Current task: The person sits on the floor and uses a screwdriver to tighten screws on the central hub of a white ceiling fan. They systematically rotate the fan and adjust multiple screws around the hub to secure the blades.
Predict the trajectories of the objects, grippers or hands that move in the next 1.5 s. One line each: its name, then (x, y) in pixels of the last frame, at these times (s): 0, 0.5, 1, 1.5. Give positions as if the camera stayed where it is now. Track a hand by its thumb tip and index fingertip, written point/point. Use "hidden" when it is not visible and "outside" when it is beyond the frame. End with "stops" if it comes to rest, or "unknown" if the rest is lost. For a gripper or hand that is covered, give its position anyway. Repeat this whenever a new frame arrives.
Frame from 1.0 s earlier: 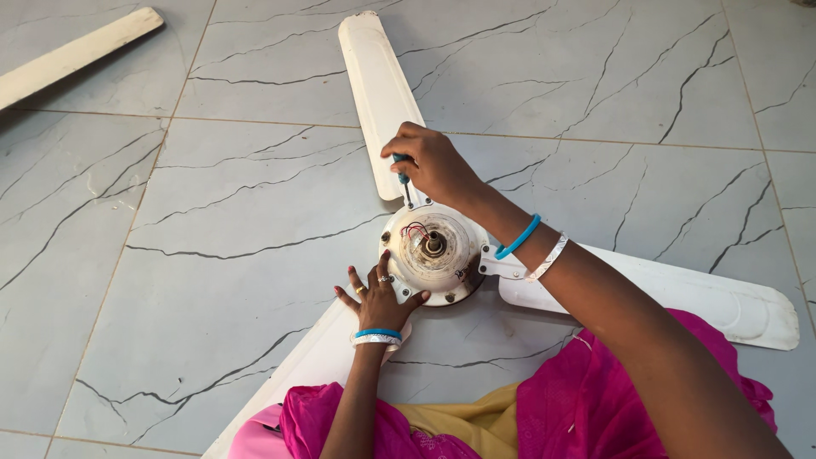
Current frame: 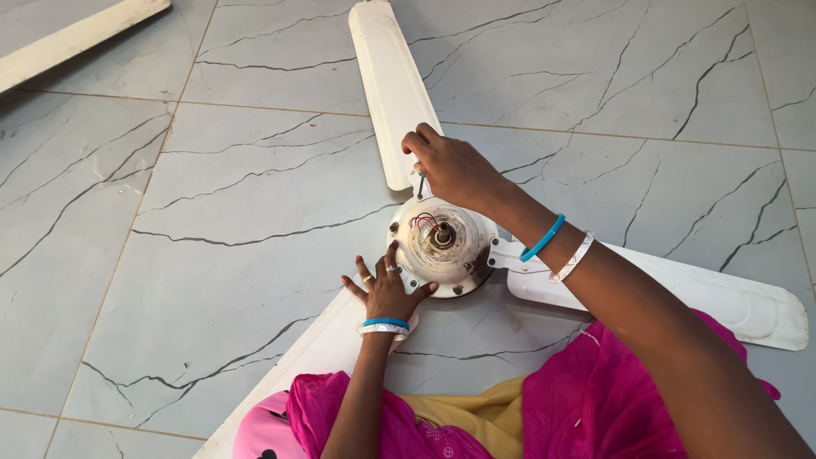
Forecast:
teal-handled screwdriver: (422, 176) (439, 172) (445, 170) (447, 167)
right hand: (420, 168)/(413, 154) (436, 160)/(449, 159) (439, 160)/(453, 154) (462, 159)/(438, 152)

